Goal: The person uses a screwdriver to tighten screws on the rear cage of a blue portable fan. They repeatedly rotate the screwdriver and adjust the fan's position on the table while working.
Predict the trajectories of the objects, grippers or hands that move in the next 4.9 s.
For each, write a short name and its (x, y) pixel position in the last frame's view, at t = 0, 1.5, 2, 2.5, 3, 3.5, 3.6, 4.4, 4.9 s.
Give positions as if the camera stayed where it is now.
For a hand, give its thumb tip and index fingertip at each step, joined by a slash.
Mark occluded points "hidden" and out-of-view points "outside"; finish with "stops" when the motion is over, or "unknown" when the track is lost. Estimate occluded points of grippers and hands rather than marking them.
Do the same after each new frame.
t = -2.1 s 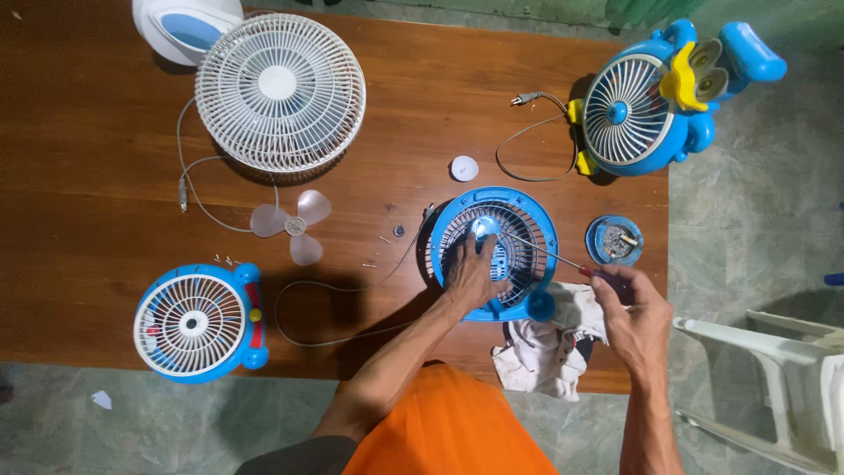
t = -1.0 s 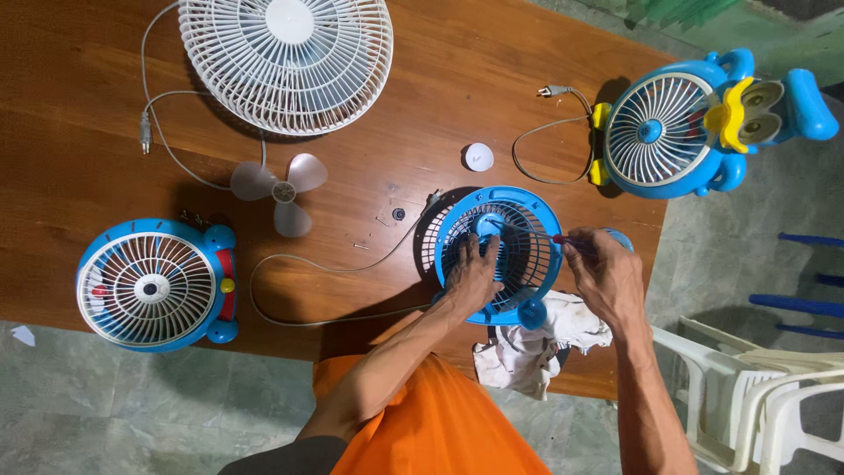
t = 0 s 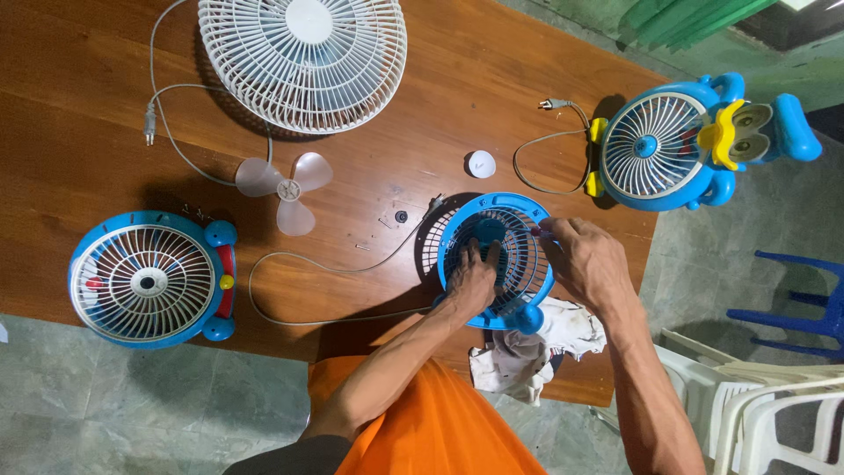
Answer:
left hand: (500, 290)/(493, 240) (455, 273)/(441, 240) stops
right hand: (541, 239)/(544, 225) (533, 212)/(560, 219) (538, 214)/(559, 221) (534, 220)/(556, 215) (536, 217)/(560, 234) (538, 224)/(554, 220) (539, 219)/(561, 232) (530, 227)/(552, 218) (532, 222)/(555, 232)

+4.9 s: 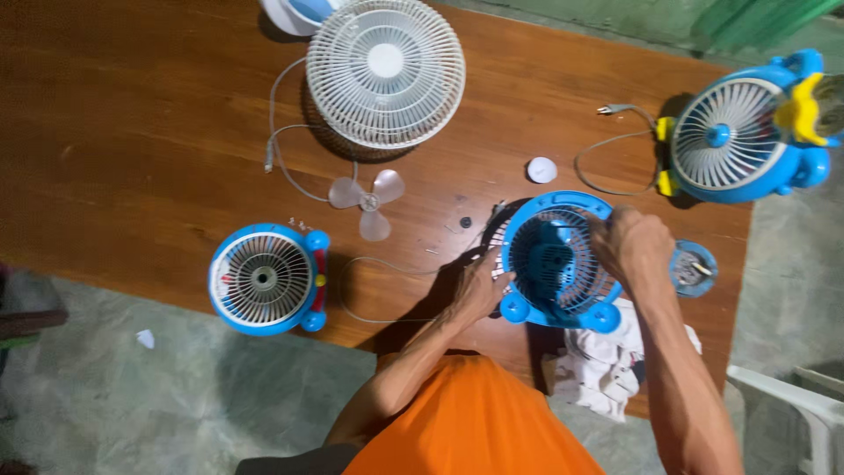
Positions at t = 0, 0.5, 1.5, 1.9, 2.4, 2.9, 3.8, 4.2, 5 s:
screwdriver with purple and red handle: (597, 228) (639, 265) (594, 325) (574, 324) (575, 326) (577, 328) (572, 328) (570, 327) (582, 331)
left hand: (512, 275)/(499, 247) (444, 244)/(445, 231) (450, 246)/(447, 249) (463, 258)/(471, 253) (467, 264)/(472, 263) (472, 250)/(478, 251) (482, 242)/(493, 249) (484, 244)/(492, 250) (491, 243)/(496, 250)
right hand: (590, 218)/(616, 230) (662, 266)/(649, 273) (616, 337)/(605, 337) (598, 335)/(588, 335) (598, 335)/(588, 334) (600, 340)/(591, 339) (596, 339)/(584, 332) (591, 340)/(583, 331) (596, 346)/(596, 333)

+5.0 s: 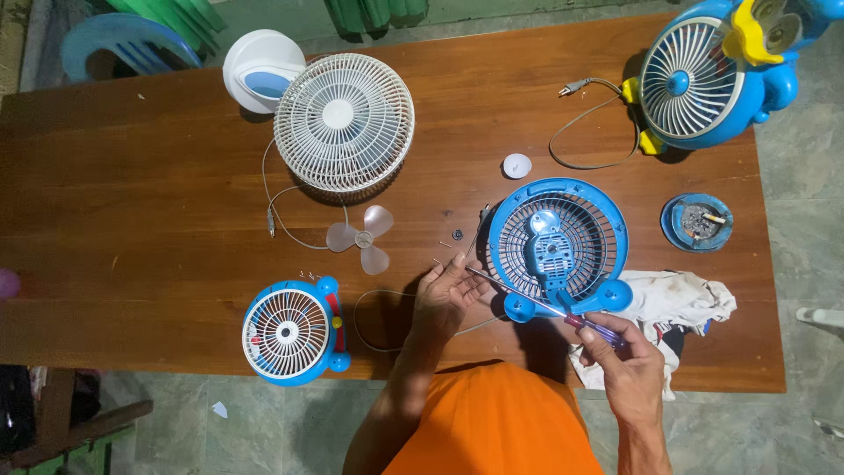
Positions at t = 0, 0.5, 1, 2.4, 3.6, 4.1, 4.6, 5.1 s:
screwdriver with purple and red handle: (571, 319) (568, 320) (573, 318) (592, 230) (550, 219) (544, 215) (580, 216) (629, 275)
left hand: (455, 256)/(466, 261) (450, 253)/(469, 261) (453, 249)/(476, 258) (495, 270)/(490, 256) (501, 272)/(494, 253) (500, 274)/(488, 254) (483, 258)/(472, 245) (501, 238)/(529, 252)
right hand: (586, 333)/(588, 319) (587, 333)/(584, 321) (591, 331)/(589, 319) (599, 235)/(609, 224) (562, 226)/(553, 216) (555, 220)/(546, 212) (599, 225)/(589, 208) (650, 289)/(656, 273)

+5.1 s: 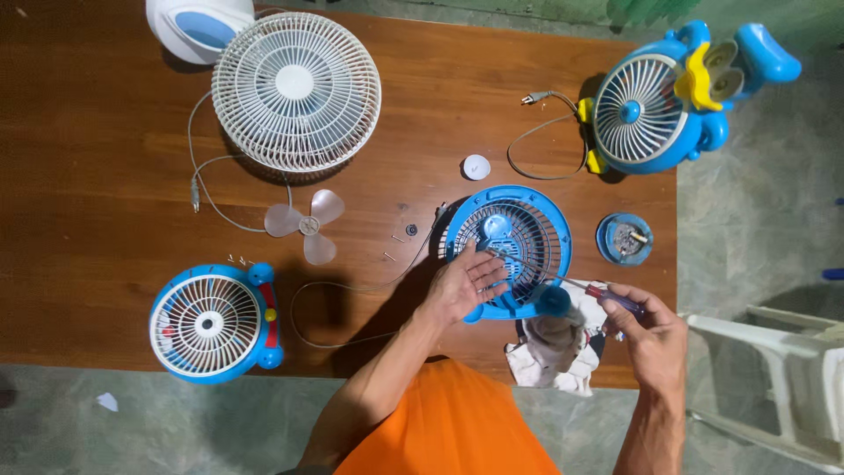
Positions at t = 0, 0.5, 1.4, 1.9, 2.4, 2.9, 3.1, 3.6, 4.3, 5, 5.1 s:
screwdriver with purple and red handle: (589, 290) (589, 307) (580, 312) (572, 317) (573, 319) (573, 323) (587, 322) (579, 320) stops
small metal screw: hidden (491, 260) (479, 262) (479, 262) (474, 262) (467, 279) (473, 279) (472, 284) (475, 287) stops
left hand: (469, 243)/(492, 258) (482, 257)/(492, 264) (466, 249)/(473, 258) (470, 259)/(478, 267) (463, 257)/(468, 259) (464, 277)/(457, 272) (470, 281)/(464, 274) (471, 288)/(467, 279) (469, 291)/(470, 290) stops
right hand: (608, 305)/(612, 291) (608, 324)/(610, 309) (597, 330)/(603, 314) (588, 334)/(591, 320) (592, 337)/(594, 321) (594, 339)/(595, 326) (610, 337)/(611, 324) stops

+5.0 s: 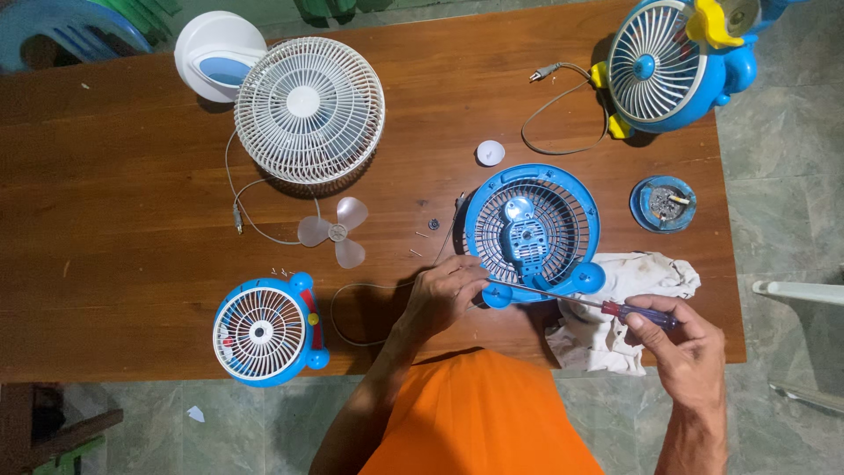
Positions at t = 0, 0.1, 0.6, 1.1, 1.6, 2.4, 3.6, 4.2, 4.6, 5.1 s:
screwdriver with purple and red handle: (605, 307) (606, 309) (609, 308) (604, 302) (600, 289) (577, 233) (539, 219) (522, 209) (543, 224) (549, 223)
left hand: (482, 283)/(481, 278) (484, 284)/(481, 280) (484, 285)/(484, 281) (490, 288)/(488, 276) (493, 286)/(493, 273) (463, 256)/(452, 244) (469, 262)/(472, 259) stops
right hand: (633, 320)/(634, 303) (633, 320)/(635, 303) (637, 323)/(638, 304) (630, 321)/(631, 301) (628, 301)/(640, 281) (590, 236)/(606, 223) (544, 224)/(554, 209) (515, 203)/(538, 196) (533, 224)/(559, 216) (534, 220)/(567, 219)

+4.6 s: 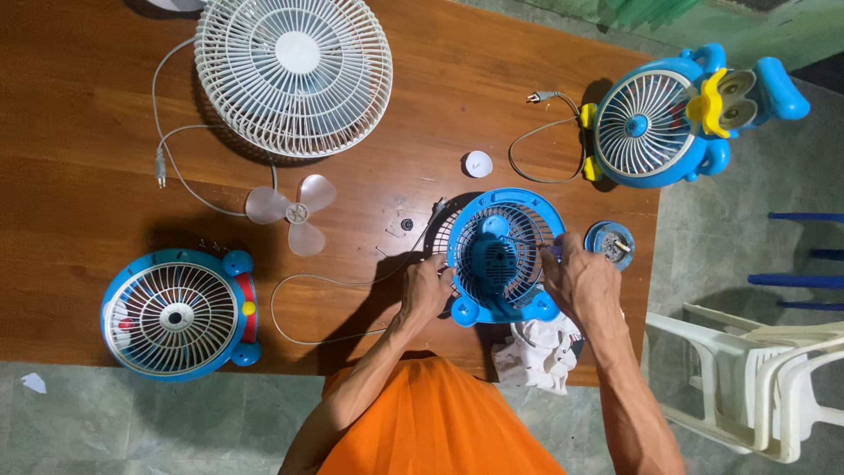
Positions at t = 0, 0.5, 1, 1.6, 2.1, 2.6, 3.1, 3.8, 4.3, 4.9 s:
right hand: (541, 249)/(561, 245) (541, 244)/(565, 248) (541, 243)/(570, 257) (541, 241)/(566, 234) (542, 237)/(568, 247) (543, 231)/(572, 247) (546, 234)/(573, 253) stops

